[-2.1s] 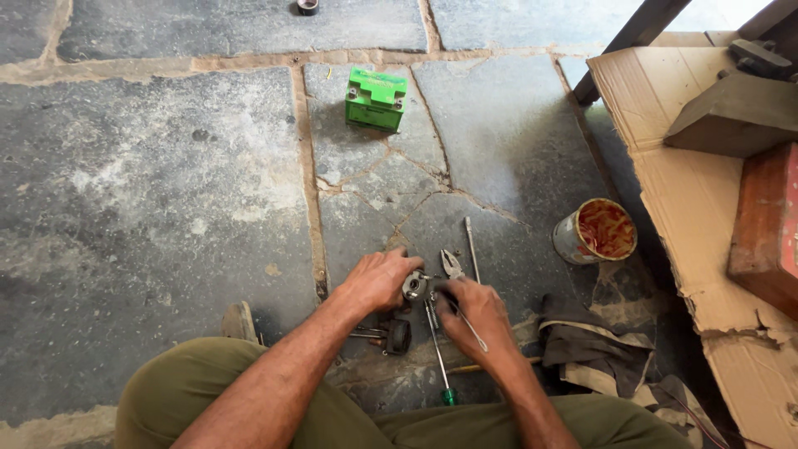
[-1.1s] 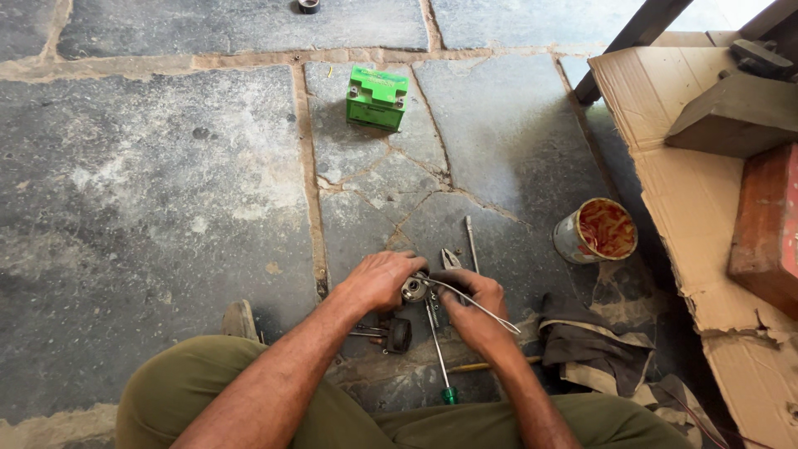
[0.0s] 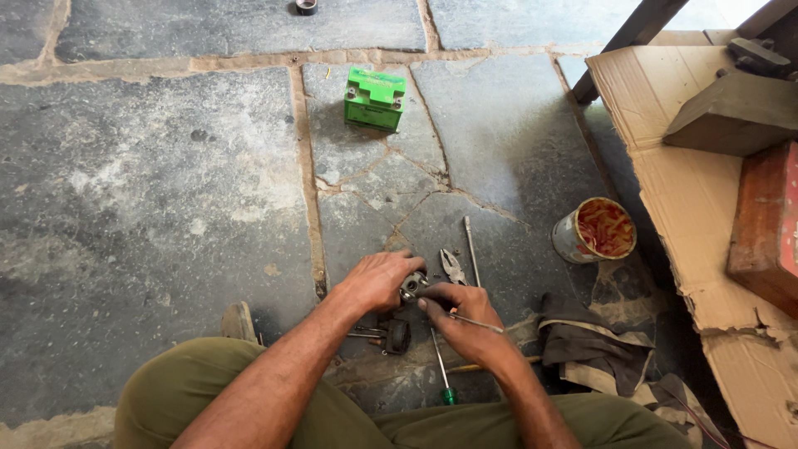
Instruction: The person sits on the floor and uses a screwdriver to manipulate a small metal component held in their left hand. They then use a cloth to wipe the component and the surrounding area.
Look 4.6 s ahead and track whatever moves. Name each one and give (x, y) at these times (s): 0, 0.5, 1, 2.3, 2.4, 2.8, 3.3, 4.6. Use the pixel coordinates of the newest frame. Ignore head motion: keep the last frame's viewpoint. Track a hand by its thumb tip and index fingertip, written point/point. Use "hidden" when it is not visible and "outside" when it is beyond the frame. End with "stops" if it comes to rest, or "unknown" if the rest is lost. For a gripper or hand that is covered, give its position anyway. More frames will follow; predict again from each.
thin metal rod tool: (469, 319) (574, 319) (529, 344) (545, 264) (519, 251) (426, 272) (465, 268) (460, 319)
dark brown cloth with tan trim: (594, 349) (594, 349) (565, 348) (566, 357) (555, 349) (519, 334) (536, 346) (522, 355)
left hand: (396, 295)/(420, 268) (400, 297)/(418, 268) (394, 298)/(420, 268) (397, 298)/(419, 272) (396, 294)/(420, 273) (412, 319)/(424, 279) (415, 327)/(422, 279) (417, 318)/(419, 277)
right hand: (423, 301)/(421, 291) (552, 291)/(558, 288) (559, 316)/(562, 305) (537, 293)/(547, 282) (506, 284)/(514, 274) (424, 297)/(424, 285) (444, 289)/(449, 282) (430, 321)/(431, 298)

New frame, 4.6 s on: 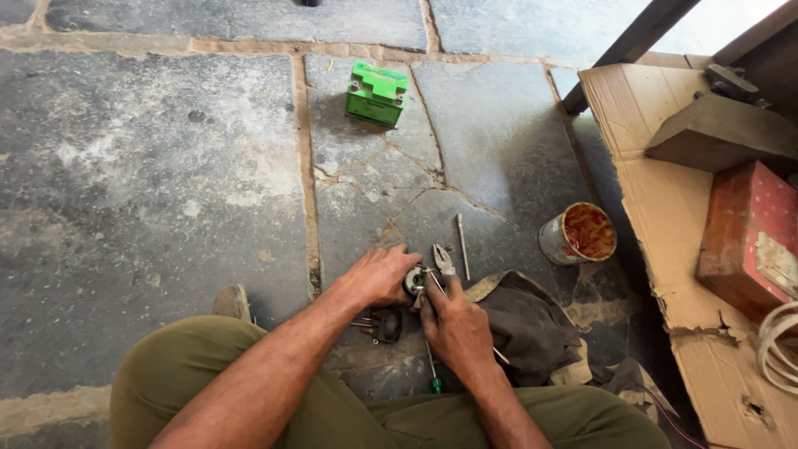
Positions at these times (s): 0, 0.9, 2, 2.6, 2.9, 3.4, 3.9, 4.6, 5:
small cylindrical metal motor part: (415, 281) (414, 283) (418, 280) (420, 254) (434, 268) (432, 263) (426, 260) (445, 291) (445, 279)
thin metal rod tool: (455, 306) (447, 280) hidden hidden hidden hidden hidden (470, 312) (474, 308)
dark brown cloth with tan trim: (526, 331) (530, 332) (530, 331) (543, 326) (545, 324) (540, 323) (537, 322) (550, 315) (557, 311)
left hand: (412, 303)/(415, 265) (407, 310)/(416, 269) (408, 309)/(412, 266) (446, 272)/(433, 258) (448, 298)/(440, 260) (431, 284)/(437, 252) (431, 275)/(430, 244) (444, 313)/(452, 218) (453, 301)/(451, 203)
right hand: (426, 306)/(427, 284) (430, 292)/(432, 277) (439, 288)/(439, 273) (465, 261)/(466, 253) (463, 258)/(468, 251) (450, 265)/(455, 257) (437, 279)/(438, 267) (458, 285)/(450, 279) (465, 277)/(456, 269)

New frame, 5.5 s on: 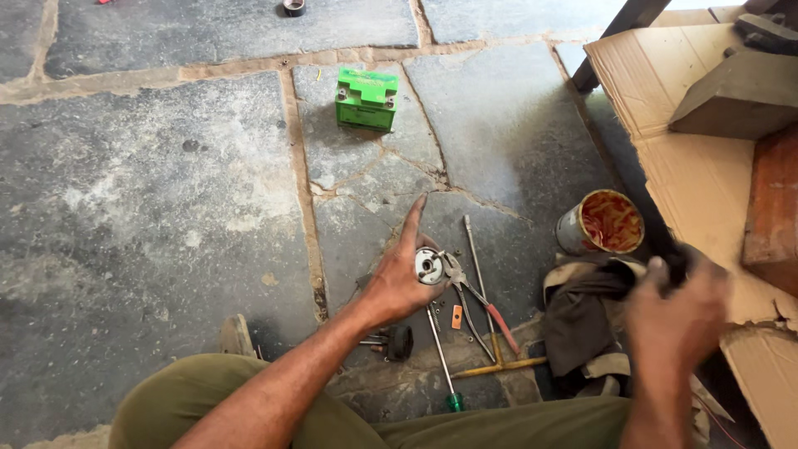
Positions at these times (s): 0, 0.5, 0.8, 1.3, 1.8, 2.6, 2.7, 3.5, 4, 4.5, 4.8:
small cylindrical metal motor part: (428, 266) (412, 266) (410, 271) (410, 274) (410, 277) (410, 277) (407, 275) (409, 279) stops
thin metal rod tool: (471, 287) (464, 254) (476, 248) (533, 261) (477, 290) (456, 314) (450, 318) (462, 307) (461, 303) (466, 307) (469, 301)
left hand: (452, 286)/(414, 196) (432, 294)/(428, 249) (426, 302)/(420, 265) (411, 306)/(414, 253) (411, 305)/(412, 256) (412, 305)/(413, 251) (411, 304)/(411, 256) (409, 306)/(415, 253) (411, 307)/(415, 252) (407, 304)/(415, 254) (403, 305)/(414, 258)
right hand: (657, 261)/(676, 245) (469, 262)/(467, 260) (473, 261)/(471, 242) (483, 248)/(459, 258) (440, 278)/(431, 268) (431, 286)/(429, 273) (430, 288)/(427, 271) (432, 283)/(431, 274) (432, 287)/(434, 280) (430, 281)/(431, 271) (430, 276)/(431, 267)

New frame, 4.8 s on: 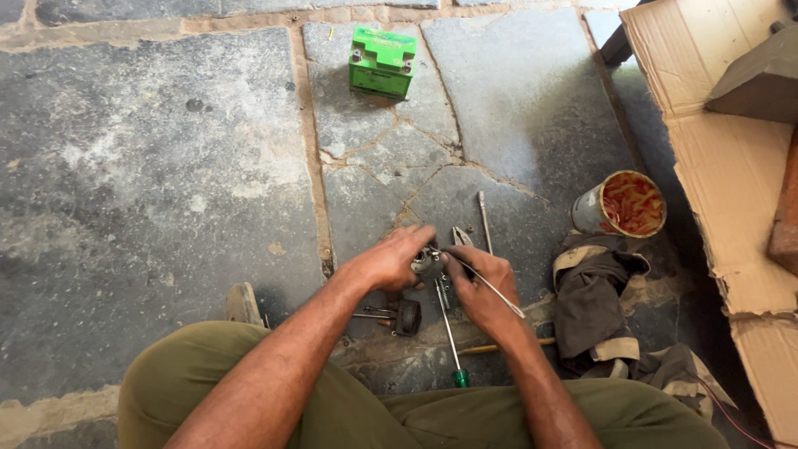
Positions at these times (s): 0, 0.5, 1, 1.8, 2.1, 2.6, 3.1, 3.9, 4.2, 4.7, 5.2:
small cylindrical metal motor part: (424, 259) (423, 260) (422, 258) (423, 260) (423, 259) (423, 261) (423, 258) (428, 268) (425, 228) stops
thin metal rod tool: (486, 283) (480, 288) (486, 286) (479, 286) (476, 293) (484, 287) (492, 277) (493, 283) (515, 274) (513, 274) (504, 287)
left hand: (416, 284)/(429, 237) (414, 280)/(430, 235) (415, 279)/(430, 232) (415, 282)/(430, 231) (418, 286)/(429, 232) (415, 282)/(433, 232) (414, 282)/(430, 226) (420, 301)/(424, 249) (451, 250)/(423, 224) (431, 240)/(427, 206) (422, 238)/(432, 211)
right hand: (448, 256)/(449, 247) (446, 264)/(448, 255) (446, 262)/(449, 251) (447, 266)/(448, 258) (447, 266)/(446, 255) (450, 263)/(450, 253) (450, 263)/(451, 257) (451, 260)/(455, 252) (467, 240)/(468, 236) (475, 237)/(474, 236) (464, 244)/(468, 238)

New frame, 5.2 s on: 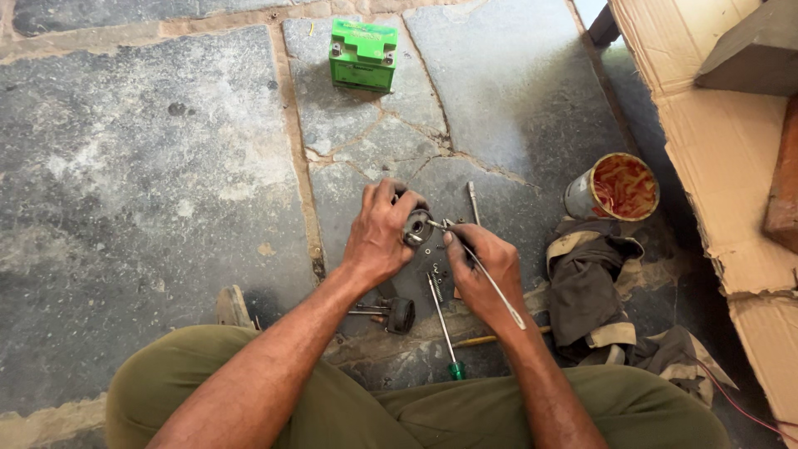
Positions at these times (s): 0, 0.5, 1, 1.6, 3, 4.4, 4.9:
small cylindrical metal motor part: (415, 227) (415, 228) (416, 228) (417, 231) (418, 234) (424, 241) (424, 244)
thin metal rod tool: (490, 279) (483, 278) (469, 287) (480, 280) (491, 271) (508, 261) (497, 265)
left hand: (410, 234)/(418, 206) (407, 241)/(415, 208) (406, 233)/(415, 208) (405, 241)/(415, 215) (407, 246)/(417, 217) (426, 274)/(438, 237) (426, 276)/(439, 240)
right hand: (449, 237)/(452, 231) (448, 244)/(453, 242) (442, 254)/(445, 242) (443, 250)/(447, 248) (445, 247)/(449, 249) (448, 248)/(446, 231) (452, 252)/(449, 232)

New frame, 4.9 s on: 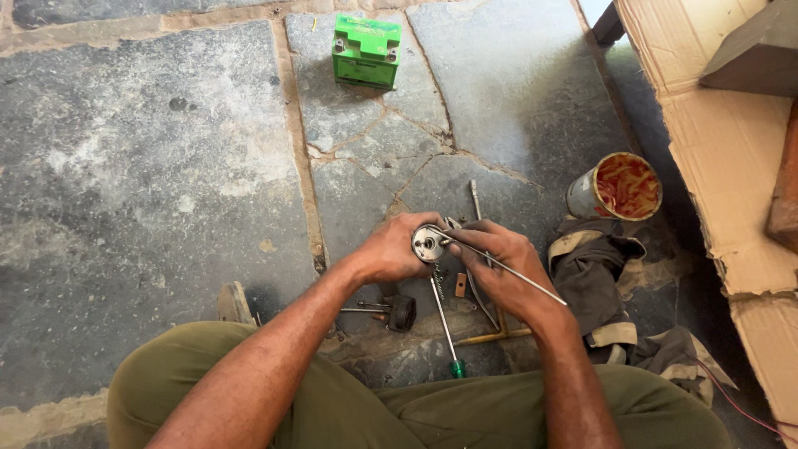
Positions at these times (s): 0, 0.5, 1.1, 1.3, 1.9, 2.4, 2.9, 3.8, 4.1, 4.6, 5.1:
thin metal rod tool: (501, 264) (510, 273) (509, 273) (508, 272) (501, 270) (494, 272) (516, 270) (612, 258) (601, 247) (533, 252) (532, 285)
dark brown cloth with tan trim: (592, 288) (592, 288) (592, 288) (592, 288) (592, 288) (592, 288) (592, 288) (574, 296) (568, 294) (512, 294) (499, 263)
left hand: (430, 276)/(443, 239) (429, 266)/(438, 233) (430, 265)/(439, 233) (431, 263)/(438, 233) (433, 258)/(436, 228) (438, 259)/(437, 229) (433, 257)/(435, 230) (437, 265)/(440, 232) (437, 269)/(441, 236) (431, 269)/(444, 235) (426, 261)/(438, 223)
right hand: (457, 251)/(453, 232) (463, 253)/(460, 240) (464, 255)/(463, 243) (464, 256)/(464, 245) (450, 259)/(448, 246) (442, 259)/(441, 245) (471, 266)/(466, 250) (581, 247)/(584, 242) (565, 237)/(557, 241) (501, 239)/(484, 249) (479, 252)/(467, 254)

